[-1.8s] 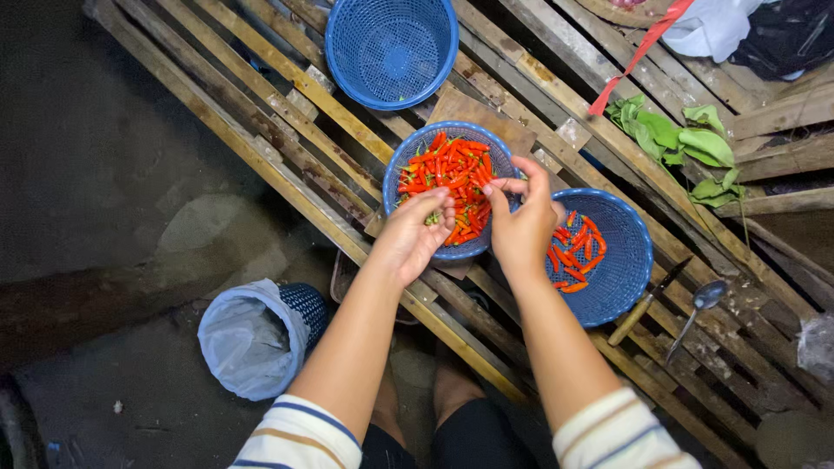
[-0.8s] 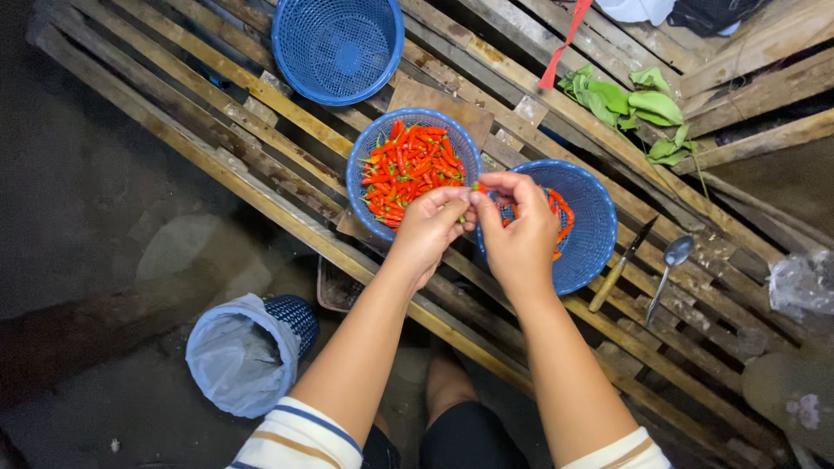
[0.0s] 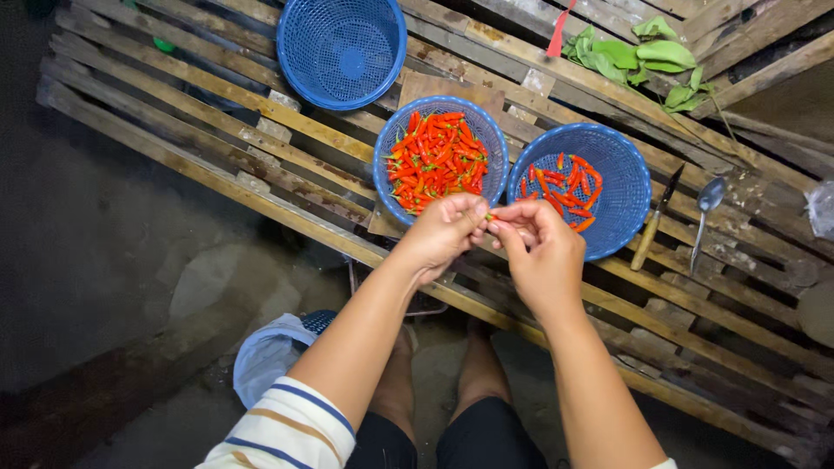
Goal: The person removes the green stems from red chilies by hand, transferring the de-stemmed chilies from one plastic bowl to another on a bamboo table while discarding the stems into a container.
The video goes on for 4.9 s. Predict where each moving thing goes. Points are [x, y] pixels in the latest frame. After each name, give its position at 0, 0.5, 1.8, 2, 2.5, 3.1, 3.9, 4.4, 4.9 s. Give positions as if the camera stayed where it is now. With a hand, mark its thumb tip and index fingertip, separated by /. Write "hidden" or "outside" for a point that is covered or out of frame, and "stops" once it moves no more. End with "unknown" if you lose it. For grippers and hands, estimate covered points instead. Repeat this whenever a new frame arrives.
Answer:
red chili: hidden hidden hidden [459, 165] [452, 200] [485, 224] [522, 183] hidden hidden
left hand: [484, 206]/[489, 214] [417, 262]/[421, 263] [439, 191]/[461, 193] [443, 187]/[462, 183] [455, 213]/[461, 220] [462, 241]/[468, 249] [384, 279]/[380, 288] [365, 281]/[381, 253] [385, 236]/[388, 224]
right hand: [497, 222]/[503, 216] [503, 204]/[499, 190] [453, 198]/[453, 190] [457, 201]/[460, 196] [468, 194]/[460, 192] [459, 227]/[456, 229] [515, 200]/[523, 174] [436, 198]/[430, 162] [455, 182]/[455, 172]

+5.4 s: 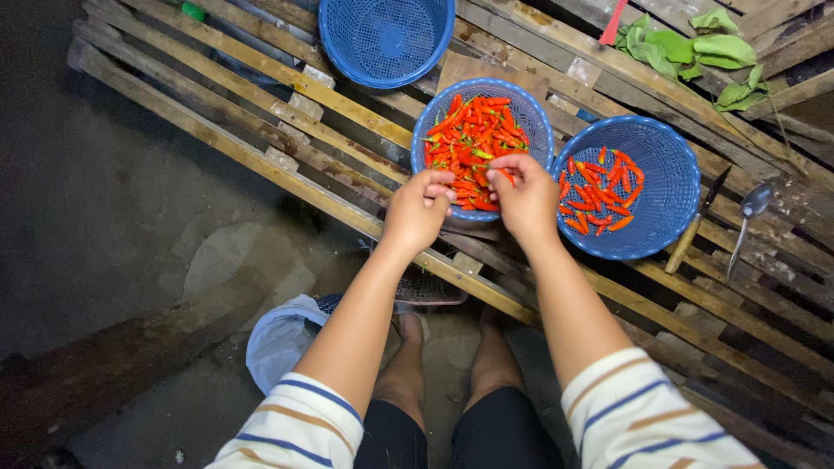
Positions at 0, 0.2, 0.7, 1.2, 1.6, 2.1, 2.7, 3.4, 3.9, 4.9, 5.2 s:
red chili: [507, 175] [497, 178] [501, 169] [512, 200] [591, 172] hidden hidden hidden hidden hidden hidden
red chili: hidden hidden hidden hidden hidden [518, 183] [456, 208] [428, 258] [583, 199] hidden hidden
left hand: [447, 197]/[452, 181] [467, 178]/[455, 157] [488, 169]/[492, 156] [503, 177]/[505, 188] [496, 179]/[501, 188] [474, 203]/[484, 207] [424, 197]/[431, 197] [399, 239]/[412, 249] [377, 277]/[385, 279] [422, 197]/[421, 184] [444, 166]/[456, 161]
right hand: [489, 172]/[492, 164] [499, 173]/[502, 163] [504, 175]/[507, 161] [517, 204]/[520, 191] [595, 184]/[594, 171] [546, 167]/[537, 167] [455, 214]/[472, 220] [440, 263]/[457, 263] [569, 201]/[585, 184] [464, 184]/[465, 170] [466, 178]/[466, 163]

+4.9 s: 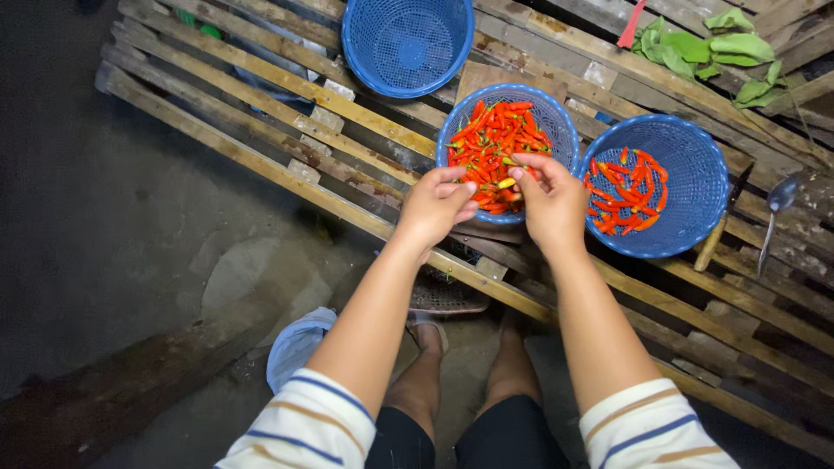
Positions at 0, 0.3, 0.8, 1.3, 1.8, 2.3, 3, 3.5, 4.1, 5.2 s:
yellow-orange chili: [507, 184] [507, 172] [499, 217] [556, 207] [609, 198] [661, 189] hidden hidden [654, 136] hidden
red chili: [528, 171] [523, 175] [514, 182] [505, 189] [522, 207] hidden hidden hidden hidden hidden
left hand: [473, 187]/[468, 176] [491, 156]/[501, 153] [497, 178]/[503, 170] [498, 185]/[497, 174] [512, 194]/[518, 195] [557, 179]/[563, 169] [672, 149]/[664, 152] [605, 165]/[608, 166] [575, 159]/[573, 156] [452, 257]/[455, 248]
right hand: [515, 172]/[514, 158] [518, 165]/[517, 151] [506, 204]/[499, 196] [512, 175]/[500, 181] [525, 220]/[526, 213] [642, 173]/[629, 149] [675, 158]/[656, 171] [679, 157]/[686, 139] [600, 152]/[602, 140] [561, 122]/[539, 87]

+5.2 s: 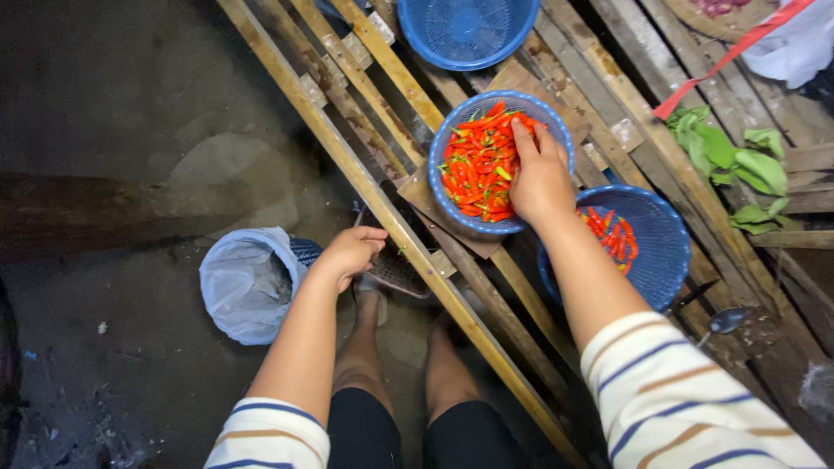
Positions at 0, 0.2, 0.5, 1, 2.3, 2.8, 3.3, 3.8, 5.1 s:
left hand: [380, 246]/[388, 238] [382, 237]/[387, 224] [396, 217]/[398, 204] [415, 189]/[421, 177] [471, 223]/[475, 233] [415, 203]/[423, 196] [370, 211]/[376, 202] [397, 195]/[403, 185] [481, 233]/[472, 235]
right hand: [522, 165]/[514, 123] [501, 167]/[500, 149] [484, 179]/[491, 168] [455, 181]/[459, 170] [485, 252]/[496, 246] [516, 213]/[521, 189] [431, 187]/[444, 171] [441, 174]/[447, 170] [494, 235]/[502, 231]

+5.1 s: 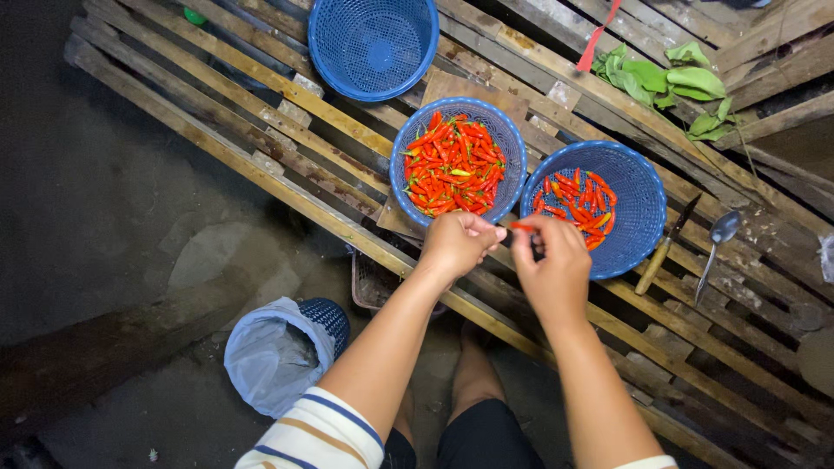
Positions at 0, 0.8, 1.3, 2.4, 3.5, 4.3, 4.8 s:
red chili: hidden hidden hidden hidden [457, 216] [520, 229] [525, 234]
left hand: [502, 232]/[493, 237] [404, 259]/[403, 244] [426, 212]/[422, 199] [452, 252]/[456, 254] [443, 218]/[442, 208] [503, 220]/[510, 227] [509, 223]/[514, 234]
right hand: [519, 232]/[525, 226] [445, 208]/[449, 185] [454, 194]/[463, 183] [538, 207]/[546, 183] [450, 219]/[454, 209] [526, 232]/[523, 223] [532, 242]/[529, 232]

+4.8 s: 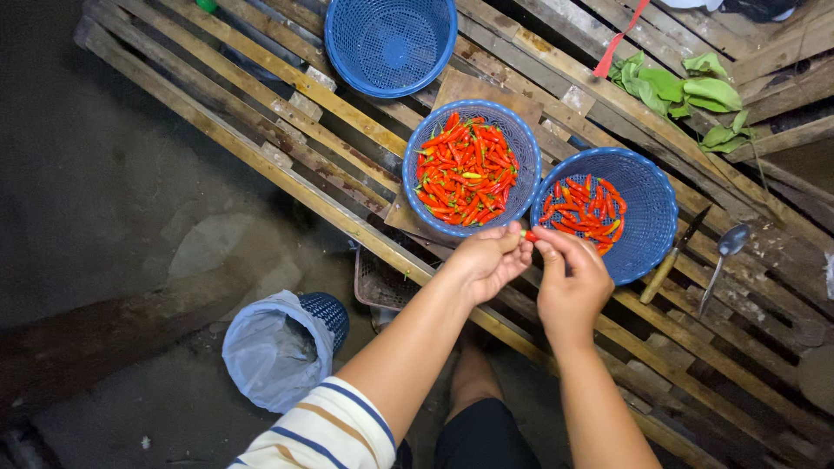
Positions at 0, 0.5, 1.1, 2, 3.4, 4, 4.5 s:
left hand: [515, 224]/[520, 236] [470, 199]/[475, 203] [448, 202]/[453, 198] [440, 196]/[441, 188] [535, 232]/[539, 233] [403, 261]/[410, 262] [401, 231]/[408, 218]
right hand: [540, 243]/[538, 233] [520, 202]/[516, 182] [514, 170]/[515, 172] [481, 196]/[485, 192] [578, 218]/[571, 217] [446, 162]/[440, 131] [452, 182]/[457, 175]

